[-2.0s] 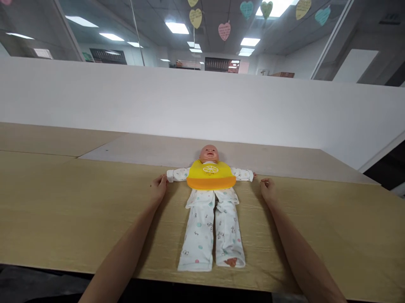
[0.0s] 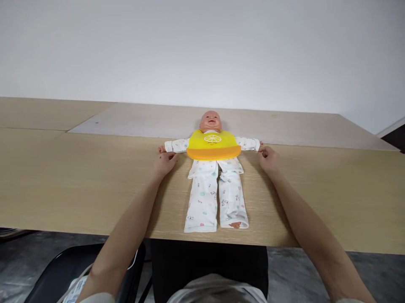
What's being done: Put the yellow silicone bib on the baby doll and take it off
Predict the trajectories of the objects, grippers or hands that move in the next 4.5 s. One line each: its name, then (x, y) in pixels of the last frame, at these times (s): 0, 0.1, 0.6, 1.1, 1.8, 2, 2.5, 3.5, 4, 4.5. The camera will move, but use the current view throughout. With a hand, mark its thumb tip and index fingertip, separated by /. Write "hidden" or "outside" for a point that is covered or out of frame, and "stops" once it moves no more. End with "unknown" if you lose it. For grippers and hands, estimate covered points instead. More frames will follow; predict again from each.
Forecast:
left hand: (178, 156)/(175, 162) (178, 156)/(175, 162) (178, 156)/(176, 163) (180, 250)/(188, 239) (210, 243)/(212, 225) (212, 236)/(213, 224) (212, 221)/(215, 211) (207, 270)/(220, 260) (178, 158)/(179, 156) (155, 151)/(156, 146)
right hand: (260, 153)/(259, 153) (261, 150)/(261, 149) (213, 228)/(209, 227) (207, 227)/(207, 226) (205, 230)/(205, 228) (206, 232)/(205, 229) (204, 237)/(205, 231) (205, 251)/(208, 246) (250, 149)/(251, 154) (280, 152)/(280, 146)

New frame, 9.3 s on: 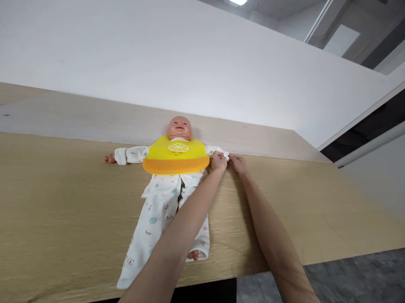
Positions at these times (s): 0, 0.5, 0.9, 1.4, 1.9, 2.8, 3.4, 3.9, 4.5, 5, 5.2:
left hand: (224, 160)/(224, 156) (227, 156)/(225, 154) (227, 158)/(227, 155) (225, 159)/(225, 156) (226, 160)/(225, 157) (222, 143)/(225, 133) (114, 153)/(111, 145) (100, 158)/(98, 152) (101, 159)/(98, 153) stops
right hand: (229, 154)/(230, 163) (229, 156)/(231, 164) (228, 161)/(229, 165) (228, 158)/(230, 163) (230, 154)/(230, 159) (223, 163)/(226, 168) (224, 164)/(227, 167) (221, 163)/(226, 168) (220, 160)/(226, 167) (220, 163)/(224, 167) (219, 165)/(224, 167)

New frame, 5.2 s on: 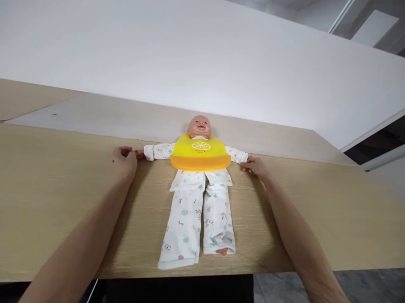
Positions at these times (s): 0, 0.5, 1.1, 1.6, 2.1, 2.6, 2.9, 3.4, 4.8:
left hand: (134, 155)/(131, 150) (135, 154)/(133, 151) (136, 154)/(133, 151) (136, 153)/(134, 150) (136, 153)/(134, 151) (135, 154)/(134, 151) (136, 153)/(134, 151) (136, 153)/(134, 151) (136, 157)/(140, 149)
right hand: (238, 164)/(242, 165) (249, 159)/(249, 152) (248, 163)/(247, 155) (245, 153)/(250, 150) (245, 150)/(248, 146) (245, 150)/(246, 149) (250, 150)/(251, 151) (250, 156)/(249, 160) (247, 163)/(244, 158)

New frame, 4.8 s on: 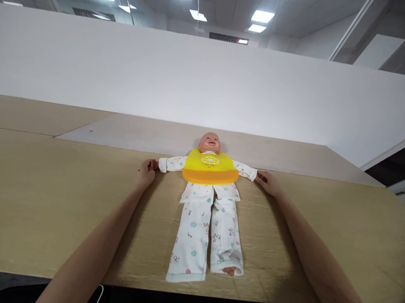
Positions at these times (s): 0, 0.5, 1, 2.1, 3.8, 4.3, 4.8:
right hand: (255, 177)/(252, 173) (257, 176)/(255, 171) (257, 177)/(255, 171) (248, 180)/(247, 179) (237, 186)/(240, 190) (239, 153)/(238, 154) (221, 139)/(215, 147)

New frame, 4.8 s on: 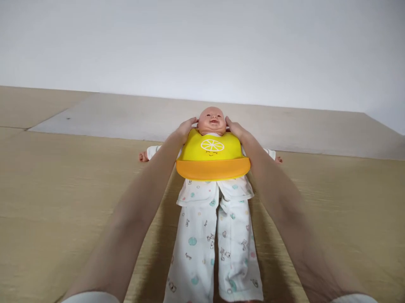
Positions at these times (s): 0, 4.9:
baby doll in white patterned pajamas: (214, 183) (204, 248)
yellow silicone bib: (213, 155) (203, 233)

